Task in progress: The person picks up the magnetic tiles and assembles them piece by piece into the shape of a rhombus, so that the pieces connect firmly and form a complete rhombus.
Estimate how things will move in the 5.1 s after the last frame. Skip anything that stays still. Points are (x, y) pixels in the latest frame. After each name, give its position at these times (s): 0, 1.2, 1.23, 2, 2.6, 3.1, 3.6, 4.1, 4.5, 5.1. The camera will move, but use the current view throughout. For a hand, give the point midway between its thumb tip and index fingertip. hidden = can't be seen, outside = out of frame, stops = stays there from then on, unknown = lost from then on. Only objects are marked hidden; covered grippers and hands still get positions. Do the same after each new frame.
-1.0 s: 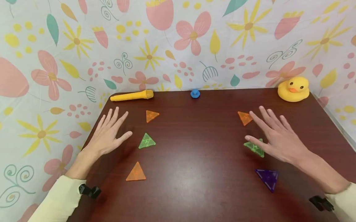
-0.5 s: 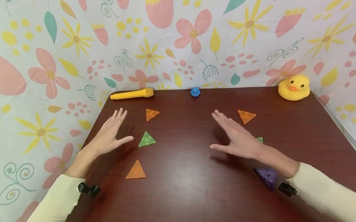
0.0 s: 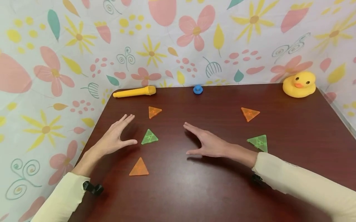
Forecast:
green triangular magnetic tile: (150, 138) (150, 138) (150, 138) (150, 138) (160, 137) (168, 137) (175, 136) stops
left hand: (141, 129) (150, 137) (150, 137) (152, 138) (161, 138) (168, 137) (171, 138) (171, 138) (167, 135) (161, 121)
right hand: (191, 139) (159, 136) (158, 136) (158, 136) (167, 136) (177, 136) (184, 134) (186, 131) (185, 131) (182, 135)

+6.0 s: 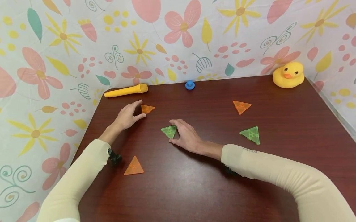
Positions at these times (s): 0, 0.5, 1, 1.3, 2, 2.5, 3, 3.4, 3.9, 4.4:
orange triangular magnetic tile: (146, 109) (147, 109) (146, 110) (146, 111) (146, 113) (148, 117) (156, 118) (165, 121) (166, 122) (168, 123)
left hand: (149, 108) (149, 108) (150, 108) (150, 110) (150, 111) (152, 116) (159, 118) (168, 122) (169, 123) (171, 125)

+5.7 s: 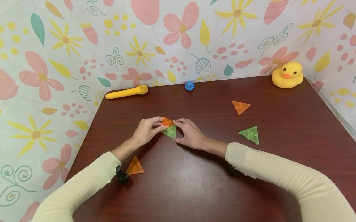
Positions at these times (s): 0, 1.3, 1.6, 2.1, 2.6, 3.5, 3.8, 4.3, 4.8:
orange triangular magnetic tile: (135, 167) (135, 167) (135, 167) (135, 167) (135, 167) (135, 167) (135, 167) (136, 166) (141, 162)
left hand: (172, 125) (173, 127) (172, 126) (160, 127) (151, 140) (144, 161) (143, 165) (143, 165) (149, 161)

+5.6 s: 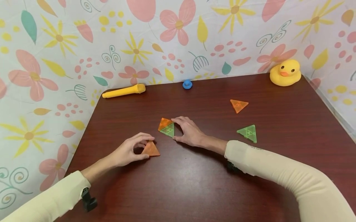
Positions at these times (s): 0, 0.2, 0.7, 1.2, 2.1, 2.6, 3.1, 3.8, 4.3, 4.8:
orange triangular magnetic tile: (151, 150) (152, 147) (155, 140) (154, 140) (158, 136) (163, 133) (165, 133) stops
left hand: (157, 148) (159, 145) (160, 138) (160, 138) (159, 135) (163, 132) (166, 132) stops

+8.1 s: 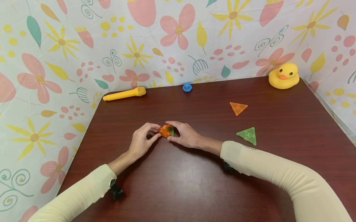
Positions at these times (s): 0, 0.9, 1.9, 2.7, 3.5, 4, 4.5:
right hand: (172, 130) (173, 131) (174, 131) (175, 131) (178, 128) (181, 132) (181, 132)

